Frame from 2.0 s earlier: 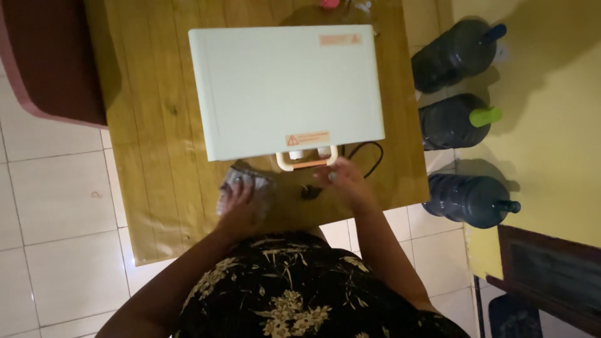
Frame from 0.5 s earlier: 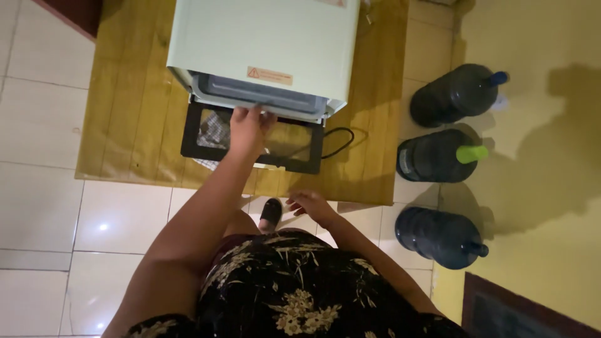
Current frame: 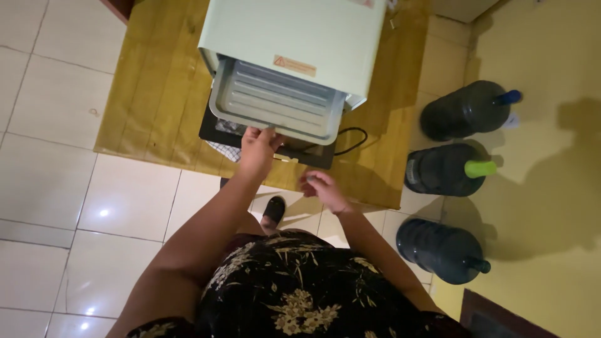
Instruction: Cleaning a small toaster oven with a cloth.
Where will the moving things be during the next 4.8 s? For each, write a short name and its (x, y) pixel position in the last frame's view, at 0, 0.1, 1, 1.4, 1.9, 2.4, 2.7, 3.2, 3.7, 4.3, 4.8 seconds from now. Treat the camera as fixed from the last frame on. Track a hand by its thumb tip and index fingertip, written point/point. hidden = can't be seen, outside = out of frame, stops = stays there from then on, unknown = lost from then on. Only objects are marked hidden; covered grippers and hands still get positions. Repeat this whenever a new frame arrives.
ribbed metal baking tray: (278, 103) (281, 105) (251, 145) (196, 144) (119, 162) (121, 166) (117, 163) (102, 141) stops
gray and white checked cloth: (228, 143) (228, 143) (228, 143) (228, 143) (228, 143) (228, 143) (228, 143) (228, 143) (177, 182) (157, 167) (205, 161)
left hand: (272, 128)/(270, 127) (273, 134)/(271, 132) (226, 178)/(227, 176) (172, 171)/(151, 152) (82, 165)/(75, 138) (97, 162)/(93, 151) (96, 160)/(94, 151) (167, 215)/(183, 204) (204, 194)/(202, 191) (197, 170)/(198, 159) (235, 172)/(239, 150)
right hand: (309, 179)/(302, 178) (312, 175)/(305, 172) (325, 172)/(325, 170) (304, 189)/(302, 172) (255, 227)/(247, 212) (256, 235)/(259, 225) (271, 223)/(267, 218) (285, 215)/(284, 209) (313, 208)/(313, 203) (300, 195)/(300, 191) (295, 195)/(289, 189)

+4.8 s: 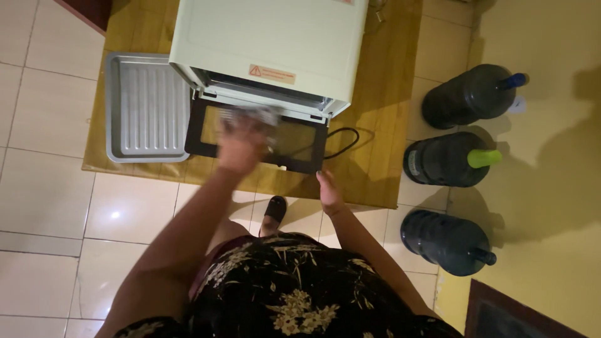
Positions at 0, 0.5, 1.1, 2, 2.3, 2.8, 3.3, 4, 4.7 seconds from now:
gray and white checked cloth: (252, 127) (306, 136) (298, 134) (266, 115) (303, 148) (230, 126) (223, 115) (175, 141) (142, 134)
left hand: (265, 148)/(268, 126) (310, 163)/(324, 147) (303, 167)/(316, 148) (275, 144)/(273, 118) (301, 179)/(313, 158) (253, 156)/(256, 130) (257, 148)/(255, 125) (249, 153)/(227, 129) (208, 126)/(202, 114)
right hand: (320, 173)/(313, 167) (318, 171)/(324, 154) (309, 181)/(336, 155) (311, 186)/(335, 156) (316, 188)/(335, 158) (316, 186)/(342, 158) (320, 185)/(344, 156) (335, 160)/(337, 147) (328, 158)/(321, 154)

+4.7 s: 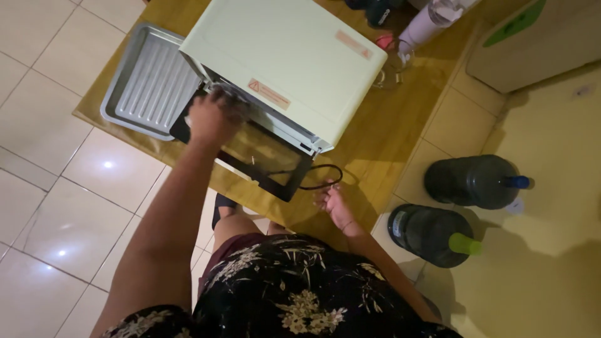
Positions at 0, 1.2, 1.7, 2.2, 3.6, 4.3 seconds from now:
gray and white checked cloth: (224, 105) (215, 118) (274, 162) (270, 172) (285, 145) (281, 155)
left hand: (239, 118)/(237, 106) (238, 135)/(230, 110) (283, 188)/(293, 172) (281, 203)/(290, 184) (305, 172)/(305, 147) (284, 184)/(302, 165)
right hand: (332, 187)/(326, 180) (331, 186)/(323, 177) (332, 183)/(319, 184) (332, 184)/(322, 178) (316, 197)/(316, 187) (297, 203)/(307, 191)

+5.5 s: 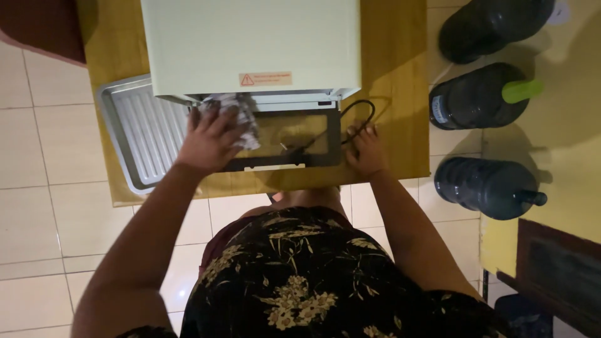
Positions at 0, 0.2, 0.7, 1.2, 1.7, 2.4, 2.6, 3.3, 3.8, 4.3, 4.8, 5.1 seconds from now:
gray and white checked cloth: (228, 120) (240, 130) (265, 149) (298, 148) (221, 150) (290, 132) (225, 125) (261, 120) (303, 137) (221, 151) (321, 154) (258, 152)
left hand: (239, 150)/(246, 129) (255, 157)/(266, 138) (277, 183)/(292, 158) (313, 192)/(327, 161) (236, 178)/(245, 158) (298, 160)/(317, 139) (238, 156)/(247, 135) (266, 148)/(280, 126) (307, 171)/(324, 146) (230, 181)/(243, 161) (321, 189)/(337, 166) (267, 174)/(283, 161)

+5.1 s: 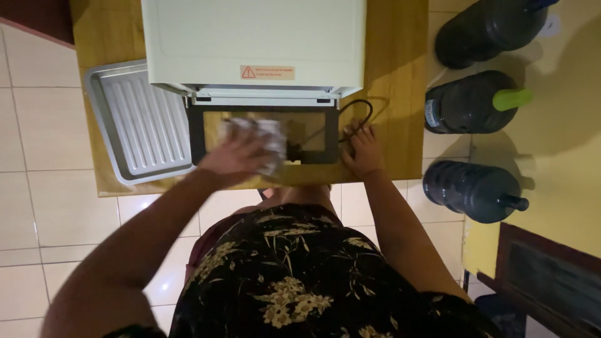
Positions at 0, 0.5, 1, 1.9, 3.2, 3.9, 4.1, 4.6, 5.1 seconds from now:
gray and white checked cloth: (254, 146) (296, 125) (218, 115) (222, 116) (306, 150) (292, 145) (321, 146) (270, 121) (219, 116)
left hand: (261, 168)/(278, 156) (304, 148)/(321, 130) (229, 135)/(237, 117) (228, 139)/(237, 113) (325, 167)/(325, 142) (320, 154)/(311, 131) (346, 164)/(343, 135) (305, 127)/(282, 107) (253, 119)/(237, 101)

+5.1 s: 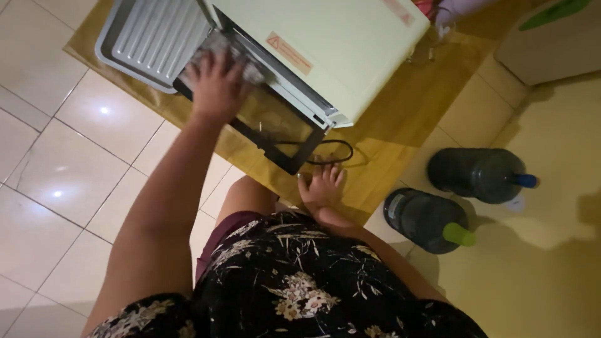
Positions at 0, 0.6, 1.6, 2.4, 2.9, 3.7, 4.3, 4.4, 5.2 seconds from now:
gray and white checked cloth: (223, 64) (259, 94) (243, 82) (292, 124) (224, 58) (242, 72) (302, 126) (281, 110) (244, 89)
left hand: (250, 91)/(249, 65) (276, 129)/(278, 97) (268, 112)/(265, 83) (313, 151)/(315, 128) (235, 81)/(228, 42) (246, 90)/(246, 65) (309, 146)/(320, 123) (290, 130)/(291, 108) (246, 105)/(254, 83)

